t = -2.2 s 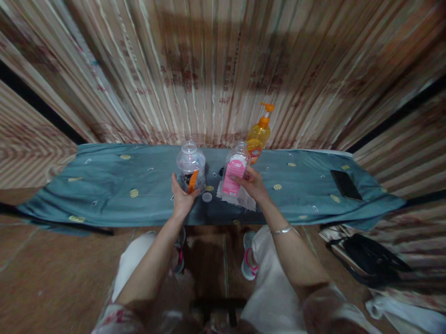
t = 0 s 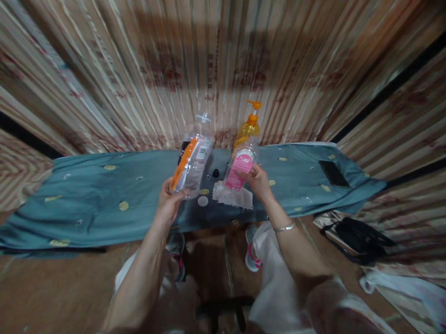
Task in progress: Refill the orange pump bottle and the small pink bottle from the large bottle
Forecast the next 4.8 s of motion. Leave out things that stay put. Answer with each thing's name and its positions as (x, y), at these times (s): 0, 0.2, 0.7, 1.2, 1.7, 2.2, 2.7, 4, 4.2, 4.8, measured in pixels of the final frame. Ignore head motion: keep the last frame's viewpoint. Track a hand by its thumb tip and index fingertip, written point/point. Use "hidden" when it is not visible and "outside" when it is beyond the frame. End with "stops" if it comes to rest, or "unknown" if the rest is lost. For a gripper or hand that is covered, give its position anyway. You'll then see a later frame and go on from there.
large clear bottle with orange label: (192, 161) (198, 161) (193, 168) (191, 173) (183, 170) (179, 171) (177, 167) (196, 154) (202, 158) (196, 163)
small clear bottle with pink label: (242, 164) (241, 164) (243, 168) (236, 171) (233, 173) (231, 173) (231, 174) (248, 172) (247, 172) (243, 175)
left hand: (189, 190)/(177, 179) (187, 186)/(183, 175) (170, 179)/(176, 175) (164, 176)/(170, 174) (154, 173)/(159, 170) (147, 172)/(151, 169) (144, 166)/(148, 164) (168, 154)/(177, 155) (171, 157)/(181, 158) (168, 160)/(174, 159)
right hand: (236, 171)/(240, 165) (235, 171)/(239, 167) (236, 178)/(241, 171) (231, 183)/(238, 173) (228, 185)/(235, 172) (228, 186)/(234, 172) (227, 186)/(234, 173) (242, 181)/(250, 176) (241, 181)/(249, 177) (239, 186)/(245, 175)

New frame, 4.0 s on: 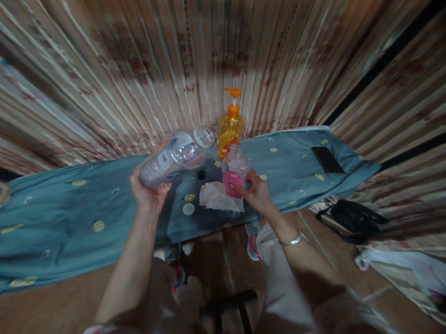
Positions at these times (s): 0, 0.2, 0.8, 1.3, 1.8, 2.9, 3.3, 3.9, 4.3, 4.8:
large clear bottle with orange label: (174, 159) (182, 162) (174, 169) (172, 167) (166, 167) (161, 165) (157, 166) (154, 167) (155, 165) (162, 163)
small clear bottle with pink label: (235, 172) (235, 171) (231, 176) stops
left hand: (137, 164)/(150, 163) (142, 166)/(156, 165) (138, 171)/(148, 168) (133, 170)/(141, 166) (125, 168)/(134, 165) (106, 166)/(128, 160) (99, 167)/(121, 162) (97, 165)/(117, 160) (100, 163)/(119, 158) (107, 159)/(127, 158)

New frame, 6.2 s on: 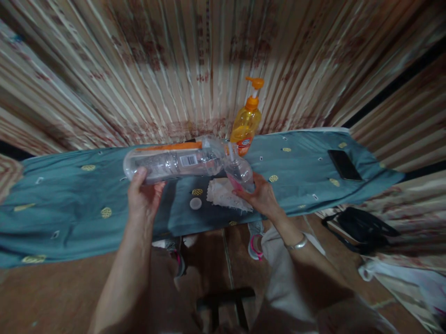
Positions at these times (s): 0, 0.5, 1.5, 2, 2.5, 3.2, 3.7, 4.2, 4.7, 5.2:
large clear bottle with orange label: (178, 161) (175, 161) (166, 162) (166, 162) (165, 162) (162, 161) (160, 160) stops
left hand: (145, 166)/(143, 164) (143, 168)/(140, 162) (132, 169)/(132, 159) (132, 169)/(132, 159) (130, 168)/(130, 158) (126, 167)/(128, 156) (124, 166)/(123, 152) (125, 166)/(128, 159) (125, 166)/(128, 156) (123, 167)/(126, 155)

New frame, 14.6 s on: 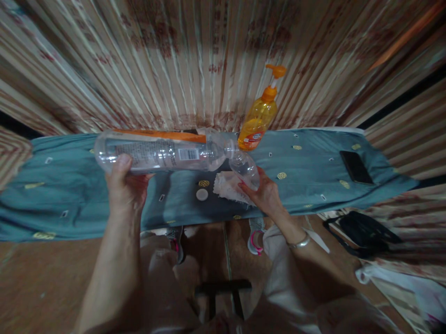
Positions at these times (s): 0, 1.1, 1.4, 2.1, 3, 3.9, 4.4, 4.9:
left hand: (133, 155)/(131, 146) (133, 155)/(129, 146) (132, 155)/(130, 145) (132, 155)/(129, 143) (134, 155)/(124, 144) (132, 155)/(125, 143) (132, 155)/(123, 140) (131, 155)/(124, 146)

